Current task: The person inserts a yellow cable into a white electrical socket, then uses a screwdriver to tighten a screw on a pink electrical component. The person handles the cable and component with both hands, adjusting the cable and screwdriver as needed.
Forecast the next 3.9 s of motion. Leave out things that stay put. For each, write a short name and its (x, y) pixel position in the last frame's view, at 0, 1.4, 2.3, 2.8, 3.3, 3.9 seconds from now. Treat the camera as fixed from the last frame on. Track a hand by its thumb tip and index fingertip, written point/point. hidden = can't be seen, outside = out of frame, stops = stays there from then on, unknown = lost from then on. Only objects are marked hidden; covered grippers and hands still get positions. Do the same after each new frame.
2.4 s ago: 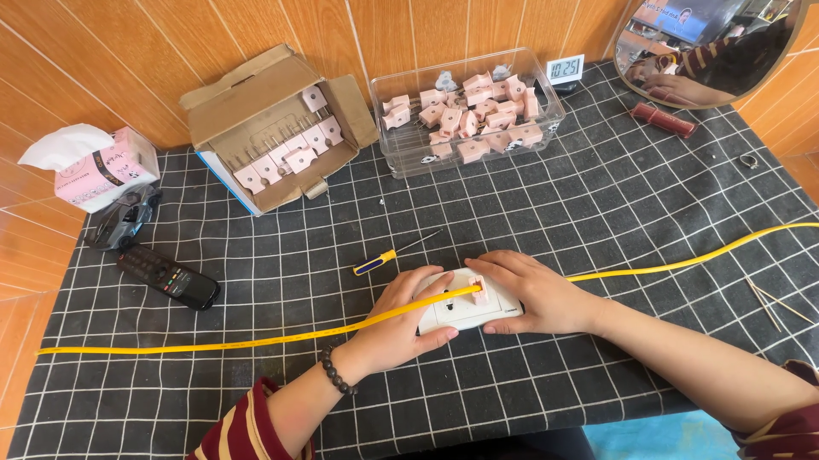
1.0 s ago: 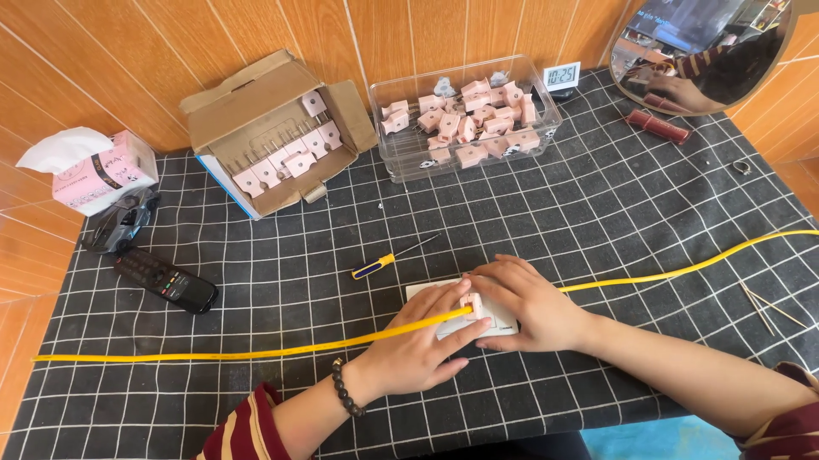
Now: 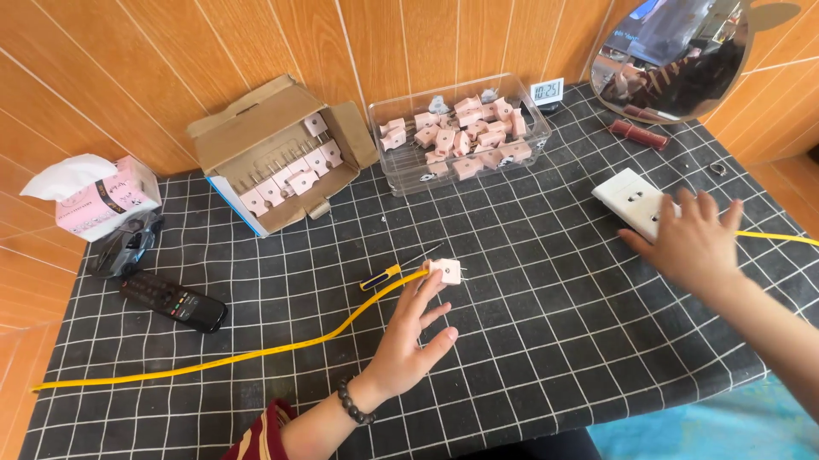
yellow cable: (250, 354) (293, 340) (286, 338) (283, 336) (285, 328) (284, 327)
yellow and blue screwdriver: (393, 270) (394, 268) (428, 294) (424, 287) stops
pink plug housing: (444, 271) (487, 272) (487, 266) stops
left hand: (453, 329)/(441, 271) (386, 284)/(390, 254) (422, 305)/(422, 290) (420, 300)/(414, 286) (413, 298)/(425, 284) (410, 292)/(419, 281)
right hand: (620, 233)/(667, 198) (492, 252)/(459, 264) (495, 249)/(471, 258) (489, 263)/(490, 266) (485, 270)/(485, 264) (484, 280)/(487, 273)

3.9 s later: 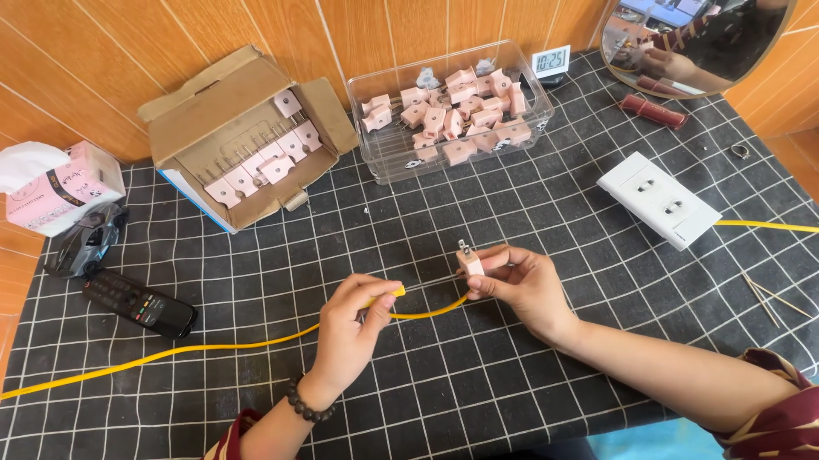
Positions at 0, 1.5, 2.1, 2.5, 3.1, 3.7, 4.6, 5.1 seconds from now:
left hand: (390, 299)/(400, 286) (396, 305)/(405, 292) (384, 286)/(398, 285) (394, 296)/(400, 280) (389, 297)/(403, 294) stops
right hand: (472, 284)/(476, 276) (471, 282)/(476, 274) (464, 293)/(468, 263) (463, 294)/(465, 258) (468, 293)/(472, 263) stops

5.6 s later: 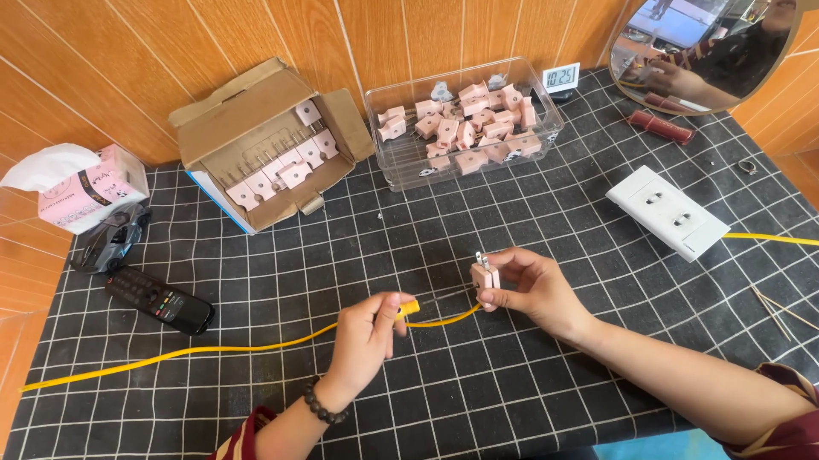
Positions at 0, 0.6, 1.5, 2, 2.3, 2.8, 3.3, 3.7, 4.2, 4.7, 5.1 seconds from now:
left hand: (394, 299)/(412, 300) (394, 299)/(415, 303) (400, 303)/(410, 295) (404, 307)/(412, 296) (386, 297)/(406, 305) (389, 301)/(414, 301) (396, 302)/(412, 294) (405, 308)/(414, 292) (403, 307)/(408, 284) (404, 310)/(408, 286) (395, 299)/(410, 304)
right hand: (485, 300)/(485, 267) (483, 300)/(483, 268) (482, 287)/(468, 252) (485, 291)/(476, 250) (487, 306)/(477, 260) (486, 299)/(477, 252) (486, 296)/(478, 250) (485, 291)/(477, 247) (484, 292)/(477, 248) (482, 296)/(474, 251) (480, 301)/(470, 256)

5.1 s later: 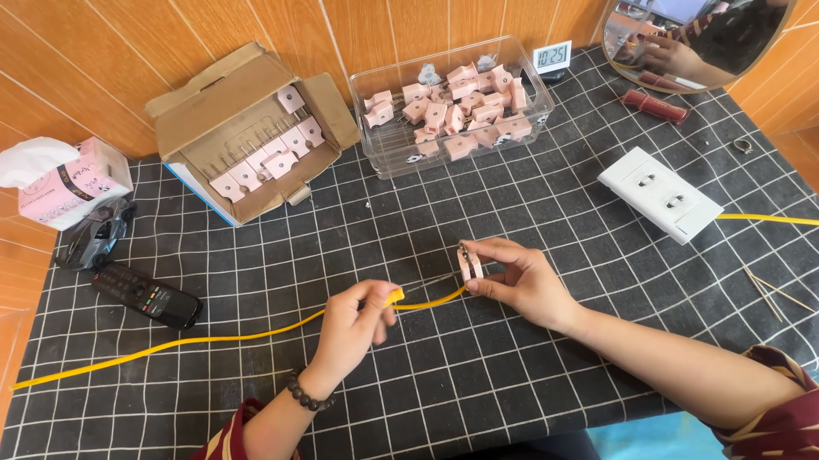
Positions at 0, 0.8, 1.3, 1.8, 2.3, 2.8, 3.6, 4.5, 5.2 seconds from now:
yellow and blue screwdriver: (397, 295) (398, 291) (400, 290) (407, 292) (396, 291) (422, 334) (418, 341) stops
pink plug housing: (470, 266) (471, 262) (473, 261) (476, 257) (503, 251) (512, 250) (527, 222) (525, 217) (545, 214)
pink plug cover half: hidden hidden hidden hidden (479, 265) (481, 267) (510, 240) (511, 232) (521, 224)
left hand: (384, 290)/(401, 294) (395, 299)/(403, 286) (397, 300)/(405, 286) (409, 306)/(412, 282) (378, 285)/(396, 284) (420, 336)/(429, 319) (424, 323)/(422, 324) stops
right hand: (471, 289)/(460, 243) (472, 284)/(461, 239) (474, 284)/(464, 239) (471, 275)/(461, 239) (474, 257)/(473, 253) (484, 246)/(482, 263) (503, 224)/(504, 230) (502, 218)/(508, 218) (477, 258)/(471, 275)

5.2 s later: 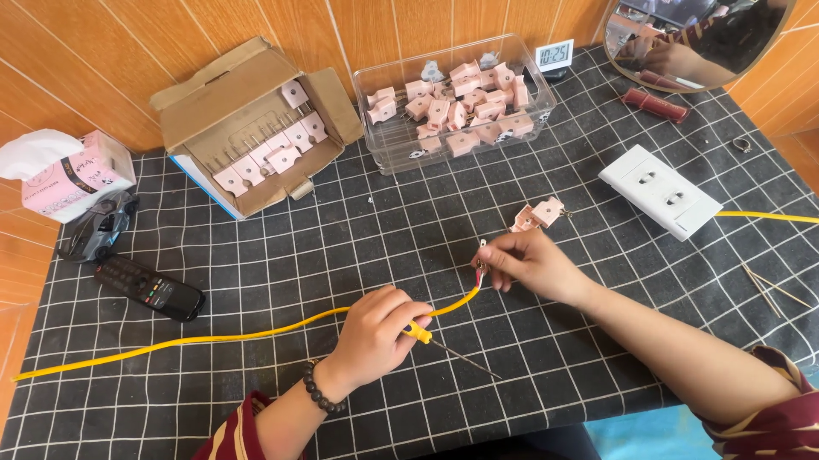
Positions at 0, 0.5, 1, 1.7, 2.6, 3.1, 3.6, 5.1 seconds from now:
yellow cable: (253, 336) (254, 338) (255, 340) (257, 338) (256, 339) (256, 339) (254, 339) (242, 316)
yellow and blue screwdriver: (422, 335) (423, 334) (404, 287) (408, 292) (406, 295) (407, 291) (406, 296) (419, 325)
metal plug prong: (482, 249) (480, 254) (478, 259) (478, 262) (478, 259) (480, 258) (479, 256) (462, 300)
left hand: (429, 317)/(427, 314) (432, 320)/(430, 317) (402, 292)/(410, 277) (398, 301)/(422, 297) (403, 295)/(410, 281) (409, 297)/(413, 274) (396, 290)/(404, 289) (416, 314)/(438, 301)
right hand: (480, 254)/(474, 271) (483, 257)/(471, 262) (475, 259)/(465, 260) (475, 262)/(469, 264) (473, 267)/(470, 261) (476, 264)/(473, 259) (475, 260)/(471, 257) (471, 298)/(458, 284)

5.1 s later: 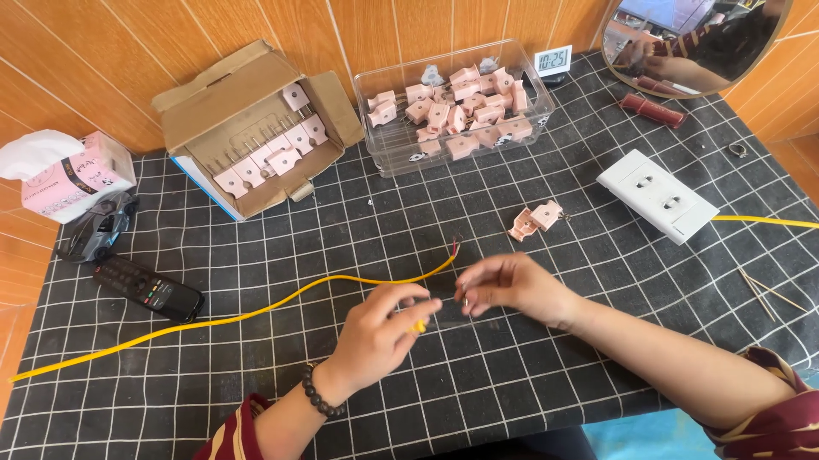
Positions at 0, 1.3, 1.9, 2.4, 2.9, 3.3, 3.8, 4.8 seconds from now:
yellow and blue screwdriver: (418, 327) (427, 338) (404, 317) (421, 332) (423, 331) (413, 324) (413, 299) (411, 298)
pink plug housing: (546, 215) (525, 239) (464, 304) (457, 323) (455, 324) (461, 324) (475, 272) (482, 261)
metal plug prong: (461, 303) (447, 334) (439, 305) (446, 325) (444, 324) (444, 318) (466, 258) (470, 252)
left hand: (415, 316)/(437, 304) (428, 329)/(441, 325) (422, 313)/(429, 305) (429, 328)/(441, 320) (427, 327)/(441, 316) (430, 329)/(433, 302) (413, 307)/(410, 297) (406, 304)/(410, 291)
right hand: (470, 300)/(457, 287) (519, 249)/(509, 218) (452, 323)/(442, 300) (444, 345)/(455, 354) (443, 339)/(459, 354) (458, 327)/(455, 344) (473, 274)/(461, 289) (478, 269)/(490, 290)

